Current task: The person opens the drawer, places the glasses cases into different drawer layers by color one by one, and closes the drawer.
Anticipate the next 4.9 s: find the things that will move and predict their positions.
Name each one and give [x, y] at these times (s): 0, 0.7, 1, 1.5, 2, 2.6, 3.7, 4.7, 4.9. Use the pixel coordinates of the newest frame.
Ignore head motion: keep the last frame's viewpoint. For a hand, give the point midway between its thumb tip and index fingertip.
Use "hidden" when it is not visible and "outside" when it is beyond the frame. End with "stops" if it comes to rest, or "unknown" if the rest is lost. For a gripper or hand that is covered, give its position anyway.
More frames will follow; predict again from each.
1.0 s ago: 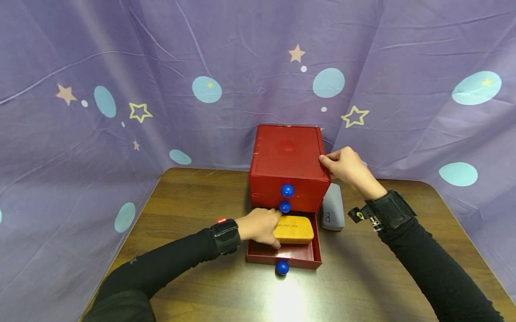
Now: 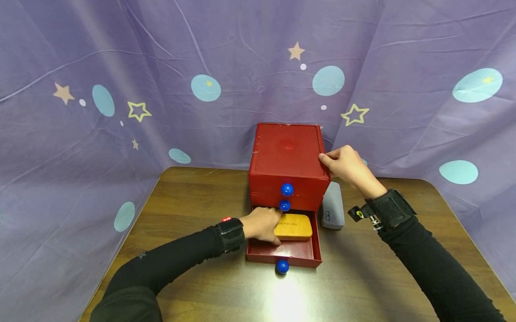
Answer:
left hand: [285, 233] [285, 228] [285, 225] [285, 223] [283, 223] [279, 223] [278, 236] [284, 228] [293, 222]

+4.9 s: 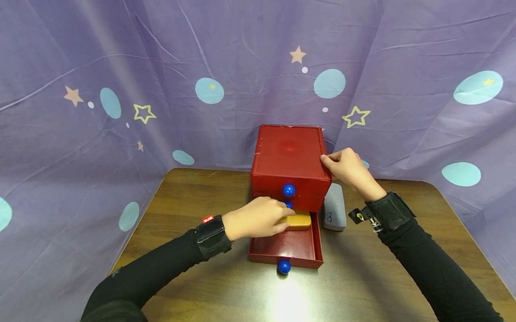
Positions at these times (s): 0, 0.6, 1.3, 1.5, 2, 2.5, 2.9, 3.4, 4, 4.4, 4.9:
left hand: [295, 223] [286, 165] [263, 150] [264, 154] [257, 158] [258, 158] [260, 160] stops
right hand: [326, 160] [326, 161] [327, 160] [326, 160] [326, 159] [324, 159] [329, 157] [339, 169] [338, 189] [339, 195] [339, 203]

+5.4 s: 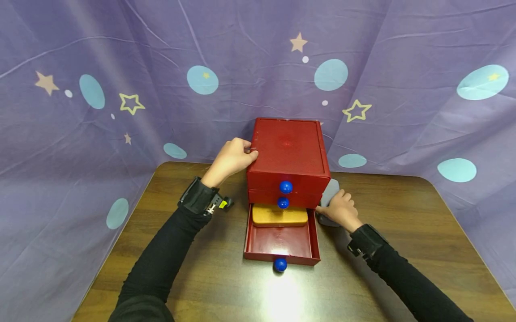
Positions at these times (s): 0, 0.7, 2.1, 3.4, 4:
gray glasses case: [330, 200] [330, 199] [334, 202] [339, 196] [352, 183]
right hand: [335, 204] [333, 205] [340, 208] [346, 199] [358, 185]

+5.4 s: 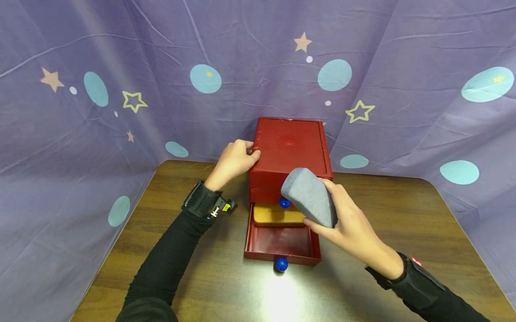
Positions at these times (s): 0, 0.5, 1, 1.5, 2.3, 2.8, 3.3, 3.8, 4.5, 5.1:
gray glasses case: [310, 198] [292, 214] [285, 229] [286, 230] [286, 232] stops
right hand: [318, 202] [296, 217] [290, 232] [290, 232] [291, 234] stops

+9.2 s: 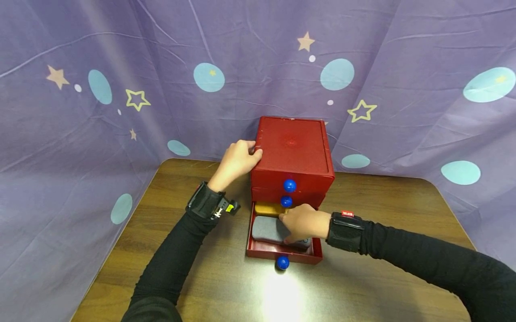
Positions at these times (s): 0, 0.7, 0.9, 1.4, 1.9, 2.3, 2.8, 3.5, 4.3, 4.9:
right hand: [291, 234] [289, 233] [287, 234] [278, 243] [275, 262] [274, 279] [278, 285] [283, 285] [287, 279] [284, 268]

